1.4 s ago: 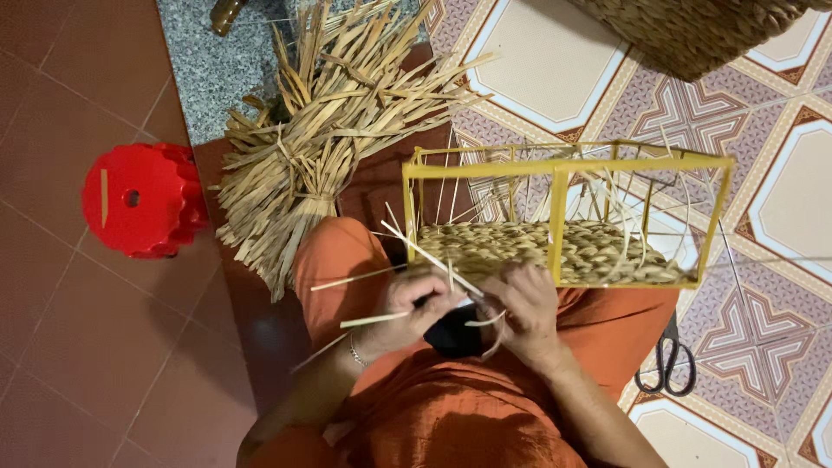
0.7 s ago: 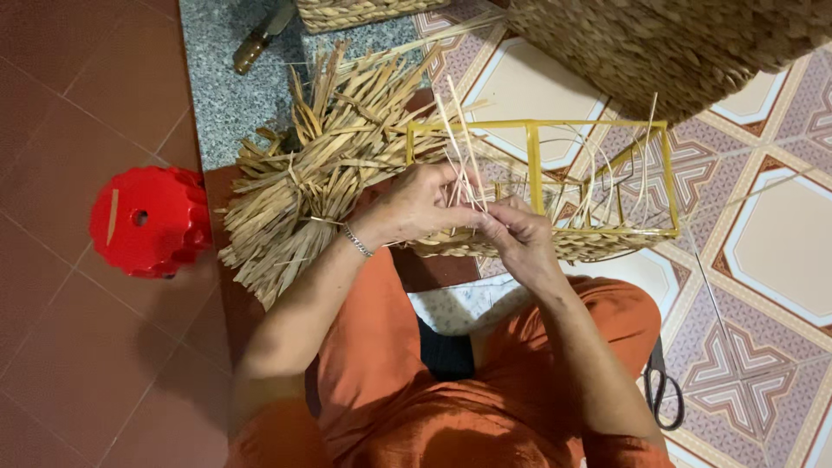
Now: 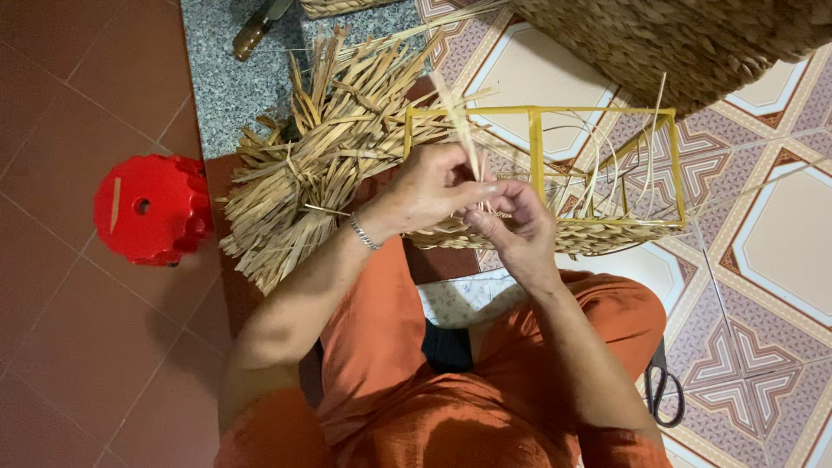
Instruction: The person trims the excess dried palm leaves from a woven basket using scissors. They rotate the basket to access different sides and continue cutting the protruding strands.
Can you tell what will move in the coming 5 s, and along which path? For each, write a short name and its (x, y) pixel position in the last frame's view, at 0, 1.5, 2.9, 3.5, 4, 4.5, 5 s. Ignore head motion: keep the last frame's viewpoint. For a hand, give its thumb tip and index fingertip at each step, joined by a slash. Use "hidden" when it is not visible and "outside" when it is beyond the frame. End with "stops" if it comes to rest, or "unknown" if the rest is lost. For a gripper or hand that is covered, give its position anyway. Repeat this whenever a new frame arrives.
yellow-framed partly woven basket: (542, 182) (538, 185) (552, 188) (553, 189) (557, 192) (555, 199) (546, 199)
left hand: (488, 191)/(489, 185) (414, 207)/(429, 204) (465, 216)/(468, 212) (459, 185)/(468, 180) (448, 143)/(454, 135) (455, 232)/(455, 220) (450, 246)/(451, 217)
right hand: (472, 218)/(484, 192) (476, 231)/(483, 235) (483, 227)/(493, 237) (535, 226)/(527, 210) (520, 227)/(523, 211) (529, 227)/(537, 214) (530, 231)/(537, 215)

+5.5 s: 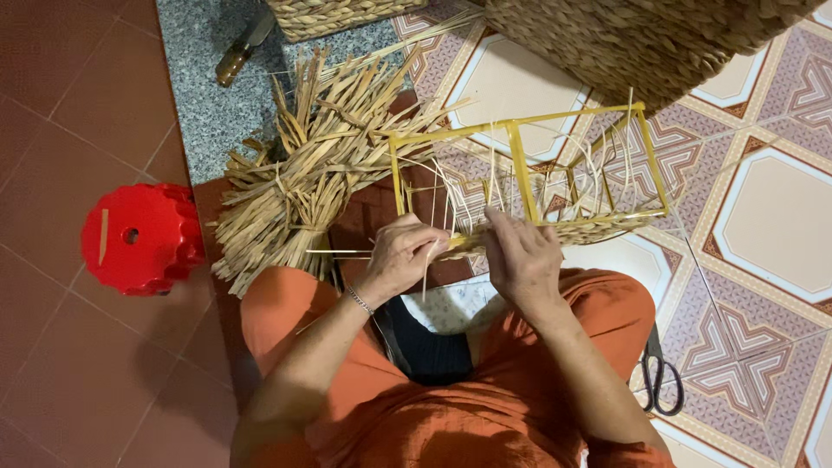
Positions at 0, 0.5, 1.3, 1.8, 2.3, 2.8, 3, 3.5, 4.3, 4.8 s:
yellow-framed partly woven basket: (528, 185) (533, 205) (533, 217) (512, 178) (510, 171) (494, 159) (493, 162) (481, 150) stops
left hand: (445, 244)/(445, 242) (439, 289)/(426, 275) (411, 305)/(412, 279) (400, 243)/(376, 238) (408, 229)/(397, 220) (382, 174)/(386, 176) (387, 169)/(378, 163) (382, 167)/(376, 154) (380, 158)/(372, 146) (387, 170)/(359, 165)
right hand: (490, 234)/(491, 211) (499, 271)/(507, 265) (524, 298)/(536, 280) (610, 244)/(632, 226) (586, 223)/(588, 217) (613, 180)/(620, 153) (606, 167)/(613, 145) (522, 236)/(516, 224) (465, 248)/(463, 255) (455, 236)/(472, 258)

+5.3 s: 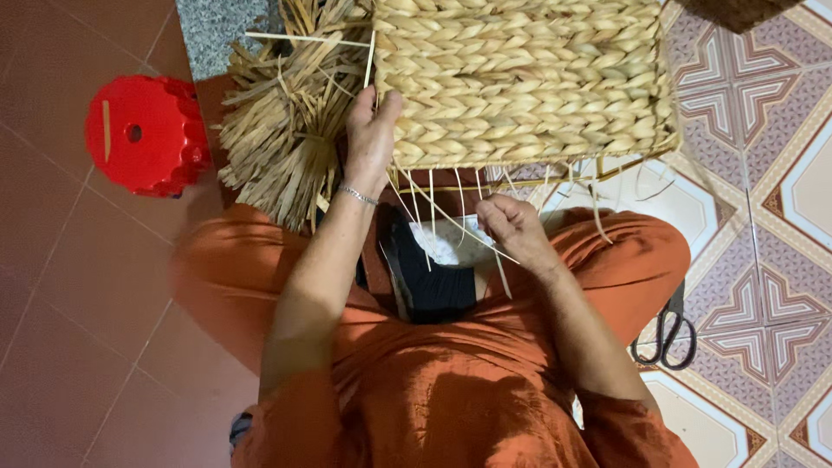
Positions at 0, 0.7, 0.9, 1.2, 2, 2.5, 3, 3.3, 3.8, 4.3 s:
yellow-framed partly woven basket: (523, 86) (540, 97) (540, 86) (535, 74) (517, 105) (509, 106) (509, 114) (518, 114) (506, 122) outside
left hand: (396, 88)/(389, 80) (398, 87)/(405, 77) (399, 86)/(403, 77) (397, 87)/(403, 79) (386, 129)/(391, 144) (367, 126)/(365, 128) (381, 135)/(370, 131) (379, 125)/(373, 114) (392, 72)/(380, 91) outside
right hand: (482, 206)/(486, 224) (491, 209)/(498, 207) (475, 213)/(488, 224) (471, 221)/(485, 241) (606, 172)/(606, 168) (519, 117)/(520, 106) (520, 126)/(534, 122) (537, 115)/(535, 106) (627, 65)/(645, 51) outside

